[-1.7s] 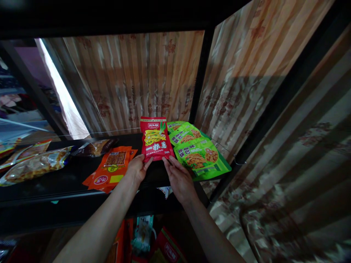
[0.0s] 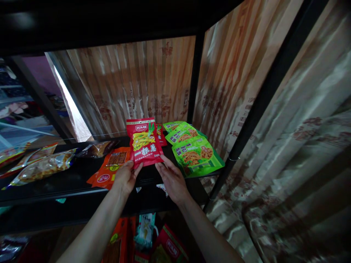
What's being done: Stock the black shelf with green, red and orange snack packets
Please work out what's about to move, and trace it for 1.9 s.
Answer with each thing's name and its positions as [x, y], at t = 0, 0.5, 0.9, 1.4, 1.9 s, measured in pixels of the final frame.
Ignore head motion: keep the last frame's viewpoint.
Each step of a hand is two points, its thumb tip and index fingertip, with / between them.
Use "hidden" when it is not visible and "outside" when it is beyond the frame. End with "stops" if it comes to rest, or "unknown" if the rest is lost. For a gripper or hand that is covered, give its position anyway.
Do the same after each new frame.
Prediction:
red snack packet: [145, 142] [150, 139] [150, 134] [151, 137] [152, 138]
left hand: [133, 162]/[131, 160] [140, 155]/[138, 153] [142, 148]/[140, 146] unknown
right hand: [163, 166]/[162, 157] [166, 162]/[167, 153] [164, 151]/[166, 144] [161, 150]/[161, 141] [160, 152]/[160, 146]

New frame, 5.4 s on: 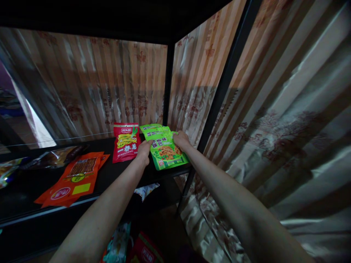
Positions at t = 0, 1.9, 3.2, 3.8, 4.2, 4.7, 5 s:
green snack packet: [166, 152] [164, 153] [164, 155] [164, 154] [162, 156] [163, 148] [161, 146]
right hand: [174, 133]/[175, 135] [166, 137]/[167, 141] [159, 133]/[162, 137] [165, 132]/[167, 134] [170, 148]/[172, 146] [172, 143]/[173, 146] [171, 141]/[171, 144]

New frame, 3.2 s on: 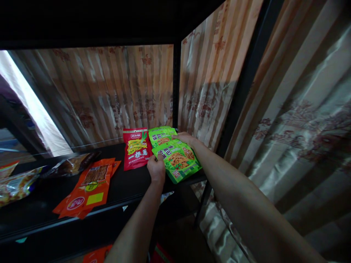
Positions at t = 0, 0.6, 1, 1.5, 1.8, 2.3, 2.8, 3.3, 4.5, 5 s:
green snack packet: [177, 160] [177, 160] [176, 162] [175, 152] [173, 150] [174, 153] [174, 155] [176, 147] [176, 154] [175, 157]
left hand: [159, 154]/[163, 159] [158, 153]/[161, 157] [156, 155]/[160, 156] [154, 153]/[159, 153] [152, 153]/[158, 154] [156, 154]/[157, 153] [159, 154]/[153, 149] [158, 153]/[152, 147] [160, 155]/[159, 151] [161, 155]/[158, 151]
right hand: [169, 137]/[173, 140] [176, 135]/[179, 137] [183, 153]/[185, 150] [185, 147]/[186, 150] [184, 145]/[183, 148] [182, 146]/[183, 150] [183, 147]/[185, 150] [187, 146]/[186, 148] [184, 147]/[184, 147] [181, 148]/[183, 144]

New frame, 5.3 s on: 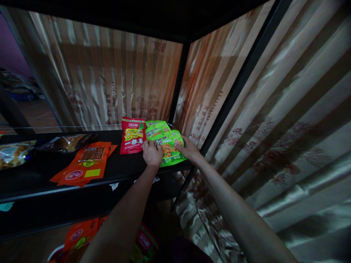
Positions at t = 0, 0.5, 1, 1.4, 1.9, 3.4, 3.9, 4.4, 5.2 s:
left hand: [156, 145]/[155, 143] [160, 152]/[155, 146] [170, 170]/[163, 152] [172, 164]/[163, 146] [171, 165]/[161, 147] [170, 162]/[159, 146] stops
right hand: [175, 145]/[177, 138] [177, 142]/[179, 136] [176, 144]/[175, 142] [178, 139]/[177, 137] [180, 146]/[184, 140] [184, 135]/[181, 137] unknown

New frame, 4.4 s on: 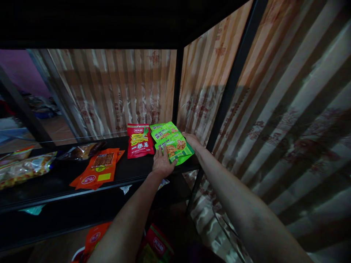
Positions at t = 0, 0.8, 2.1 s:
left hand: [176, 160]/[164, 147] [176, 162]/[164, 146] [170, 154]/[166, 147]
right hand: [181, 133]/[179, 137] [180, 134]/[179, 136] [181, 155]/[176, 150]

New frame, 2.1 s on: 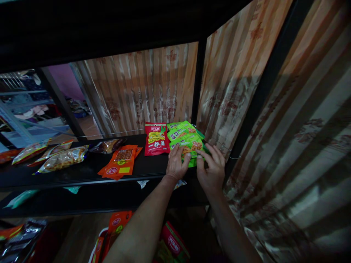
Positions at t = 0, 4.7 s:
left hand: [188, 155]/[184, 148] [186, 144]/[180, 142]
right hand: [200, 156]/[195, 151] [199, 156]/[205, 145]

